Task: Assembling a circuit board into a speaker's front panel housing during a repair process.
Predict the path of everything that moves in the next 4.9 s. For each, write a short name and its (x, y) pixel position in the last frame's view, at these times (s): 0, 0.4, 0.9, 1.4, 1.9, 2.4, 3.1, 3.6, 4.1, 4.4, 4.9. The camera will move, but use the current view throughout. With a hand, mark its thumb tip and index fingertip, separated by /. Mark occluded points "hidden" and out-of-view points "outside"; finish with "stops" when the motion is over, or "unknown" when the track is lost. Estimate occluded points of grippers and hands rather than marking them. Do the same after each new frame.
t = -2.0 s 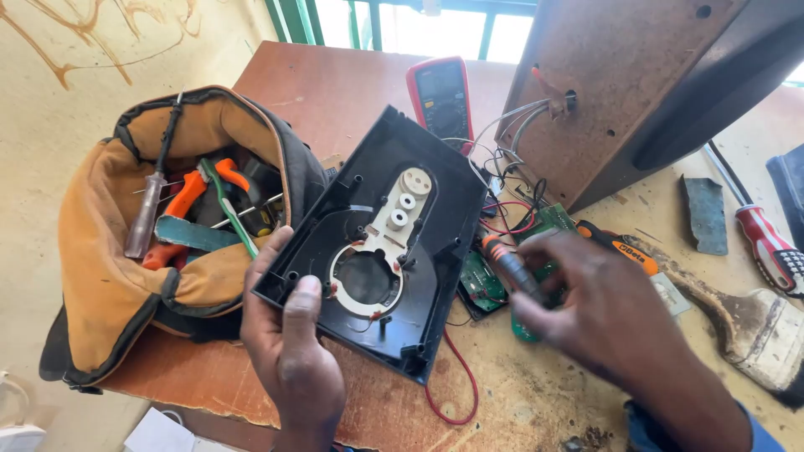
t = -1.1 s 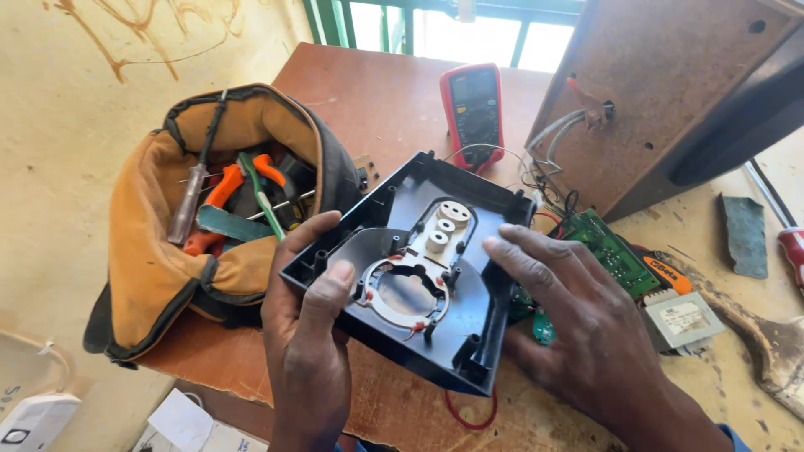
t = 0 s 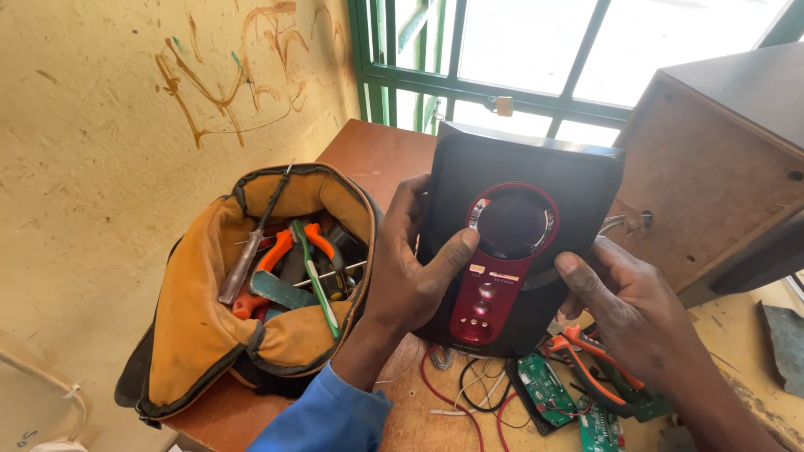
black speaker front panel with red trim: (509, 241) (499, 244) (483, 238) (485, 238) (487, 242) (482, 239) (483, 239) (478, 242) (477, 245) (480, 236) (489, 230)
digital audio player module with green circuit board: (543, 392) (543, 392) (541, 389) (604, 332) (542, 241) (500, 237) (493, 230) (489, 224) (483, 226) (480, 234) (473, 248)
left hand: (475, 229)/(452, 181) (461, 236)/(447, 189) (437, 228)/(432, 189) (439, 224)/(435, 191) (443, 226)/(440, 186) (429, 226)/(439, 182) (458, 221)/(438, 193) (453, 218)/(433, 200) (440, 216)/(430, 198) (430, 224)/(428, 198) (414, 239)/(419, 170)
right hand: (564, 254)/(548, 269) (563, 301)/(559, 304) (528, 435)/(557, 371) (603, 330)/(574, 312) (542, 259)/(528, 223) (525, 250)/(514, 213) (525, 256)/(530, 191) (519, 267)/(521, 196) (505, 264)/(555, 140) (500, 284)/(566, 132) (493, 305)/(596, 120)

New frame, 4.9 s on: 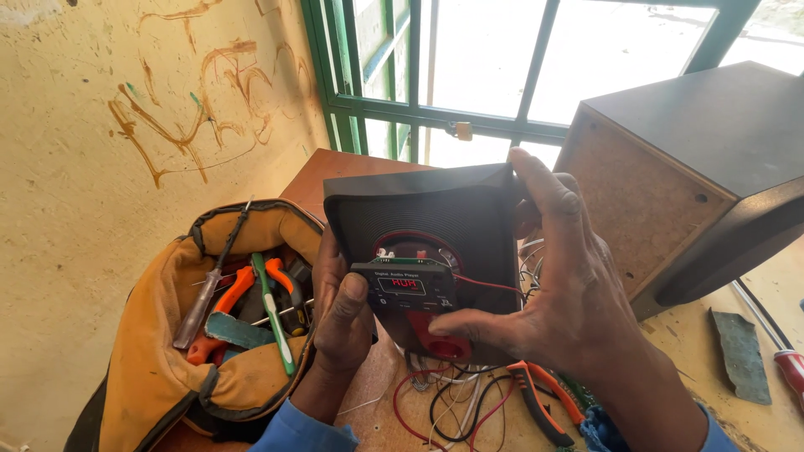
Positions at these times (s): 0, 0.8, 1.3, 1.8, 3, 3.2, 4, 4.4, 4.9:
black speaker front panel with red trim: (430, 264) (441, 248) (439, 250) (407, 252) (405, 251) (407, 251) (407, 251) (424, 260) (422, 279)
digital audio player module with green circuit board: (403, 288) (436, 288) (466, 279) (447, 268) (432, 256) (433, 255) (435, 255) (584, 161) hidden
left hand: (355, 278)/(365, 206) (380, 296)/(372, 232) (421, 298)/(381, 237) (406, 281)/(369, 240) (384, 266)/(366, 232) (386, 265)/(367, 232) (387, 266)/(368, 232) (370, 258)/(376, 228) (350, 245)/(373, 218)
right hand: (437, 338)/(519, 156) (477, 327)/(549, 155) (480, 309)/(531, 144) (466, 286)/(476, 222) (442, 282)/(462, 222) (444, 280)/(461, 220) (444, 279)/(461, 221) (548, 209)/(606, 145) (516, 231)/(525, 172)

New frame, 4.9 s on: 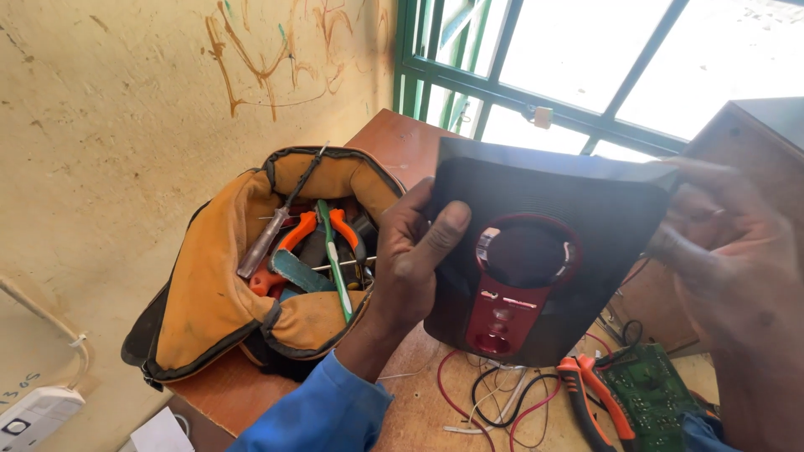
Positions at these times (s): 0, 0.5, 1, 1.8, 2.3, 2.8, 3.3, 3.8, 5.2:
black speaker front panel with red trim: (530, 255) (551, 275) (552, 293) (568, 300) (547, 284) (551, 284) (541, 294) (540, 301) (533, 301)
left hand: (463, 204)/(483, 181) (491, 210)/(498, 219) (498, 209)/(512, 220) (511, 231)/(526, 229) (501, 217)/(512, 223) (503, 220)/(507, 217) (494, 218)/(498, 223) (492, 216)/(511, 214) (507, 238)/(515, 228)
right hand: (628, 226)/(652, 165) (644, 248)/(613, 233) (647, 232)/(612, 221) (672, 221)/(628, 218) (679, 255)/(618, 245) (634, 259)/(592, 255) (614, 262)/(581, 236) (609, 247)/(580, 225) (610, 256)/(565, 241)

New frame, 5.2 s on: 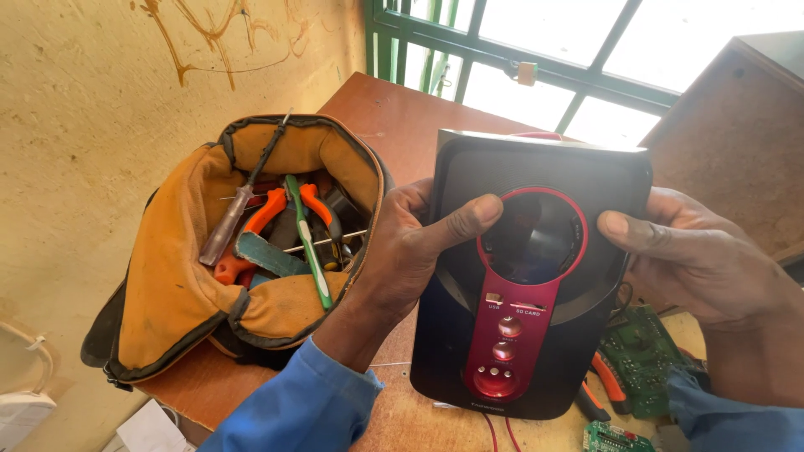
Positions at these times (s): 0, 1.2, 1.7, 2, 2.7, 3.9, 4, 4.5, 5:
black speaker front panel with red trim: (524, 272) (546, 252) (555, 258) (557, 262) (556, 261) (553, 255) (554, 258) (545, 271) (558, 270)
left hand: (495, 205)/(502, 193) (506, 242)/(511, 190) (512, 253)/(515, 202) (515, 257)/(515, 213) (512, 257)/(517, 207) (501, 217)/(490, 168) (499, 215)/(487, 174) (501, 202)/(490, 177) (495, 206)/(493, 160)
right hand: (606, 219)/(555, 205) (627, 253)/(581, 219) (630, 266)/(585, 232) (631, 270)/(594, 242) (630, 271)/(594, 250) (636, 244)/(600, 220) (637, 240)/(604, 233) (628, 224)/(597, 216) (644, 235)/(617, 235)

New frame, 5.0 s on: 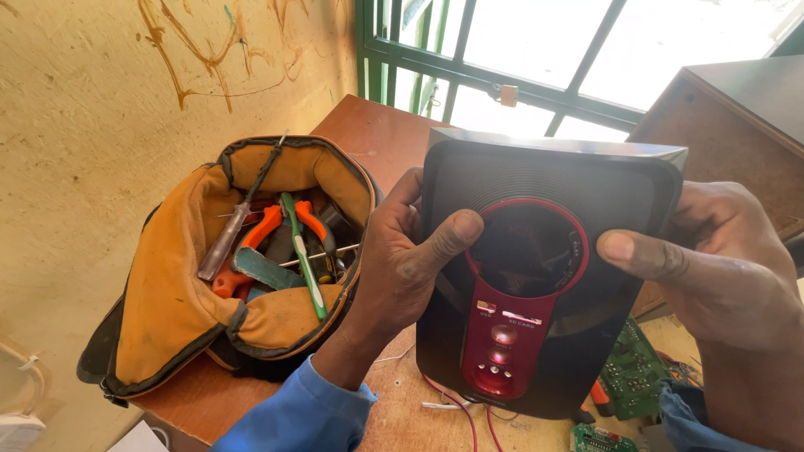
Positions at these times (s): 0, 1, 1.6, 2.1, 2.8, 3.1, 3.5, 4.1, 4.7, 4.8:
black speaker front panel with red trim: (534, 272) (486, 340) (515, 357) (513, 370) (516, 358) (509, 350) (499, 347) stops
digital audio player module with green circuit board: hidden (489, 307) (462, 352) (456, 364) (457, 354) (454, 353) (454, 361) (447, 352) stops
left hand: (475, 215)/(474, 176) (339, 191)/(469, 236) (447, 326)/(449, 308) (433, 330)/(456, 287) (430, 322)/(453, 284) (423, 327)/(454, 276) (411, 321)/(445, 277) (408, 312)/(436, 280) stops
right hand: (607, 240)/(585, 241) outside/(536, 345) (475, 446)/(466, 383) (504, 380)/(480, 331) (472, 407)/(459, 303) (468, 405)/(468, 273) (474, 407)/(461, 283) (474, 399)/(445, 314) (463, 394)/(445, 320) (460, 394)/(444, 320)

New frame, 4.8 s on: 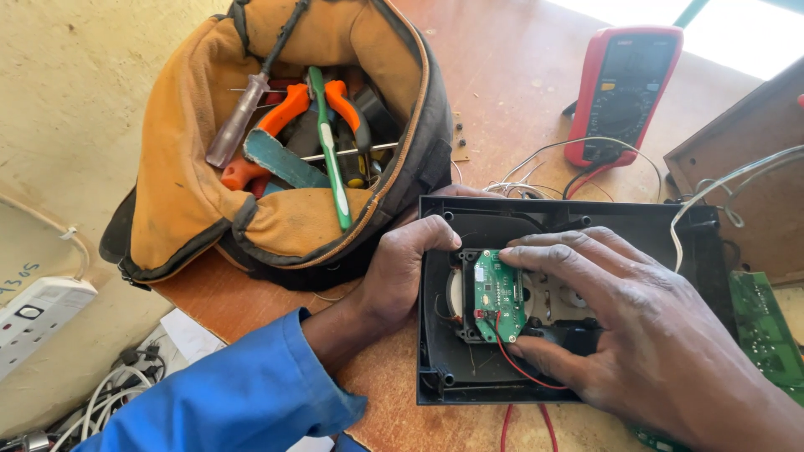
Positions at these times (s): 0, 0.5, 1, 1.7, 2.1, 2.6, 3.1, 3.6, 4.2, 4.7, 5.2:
black speaker front panel with red trim: (568, 301) (575, 307) (579, 313) (571, 304) (567, 305) (583, 321) (777, 290) outside (774, 254) (755, 263) (761, 263)
digital audio player module with green circuit board: (495, 296) (499, 300) (501, 309) (498, 295) (494, 296) (528, 302) hidden hidden hidden hidden hidden
left hand: (457, 238)/(495, 211) (464, 237)/(499, 211) (469, 237)/(510, 211) (464, 233)/(497, 215) (458, 235)/(495, 206) (476, 233)/(513, 188) (655, 134)/(691, 124) outside (802, 149)/(759, 79) (782, 171)/(734, 101) (772, 172)/(730, 115)
right hand: (508, 350)/(502, 258) (508, 359)/(503, 258) (514, 369)/(504, 254) (513, 350)/(502, 248) (510, 352)/(496, 266) (539, 411)/(520, 262) (733, 401)/(690, 285) outside outside outside outside/(789, 226)

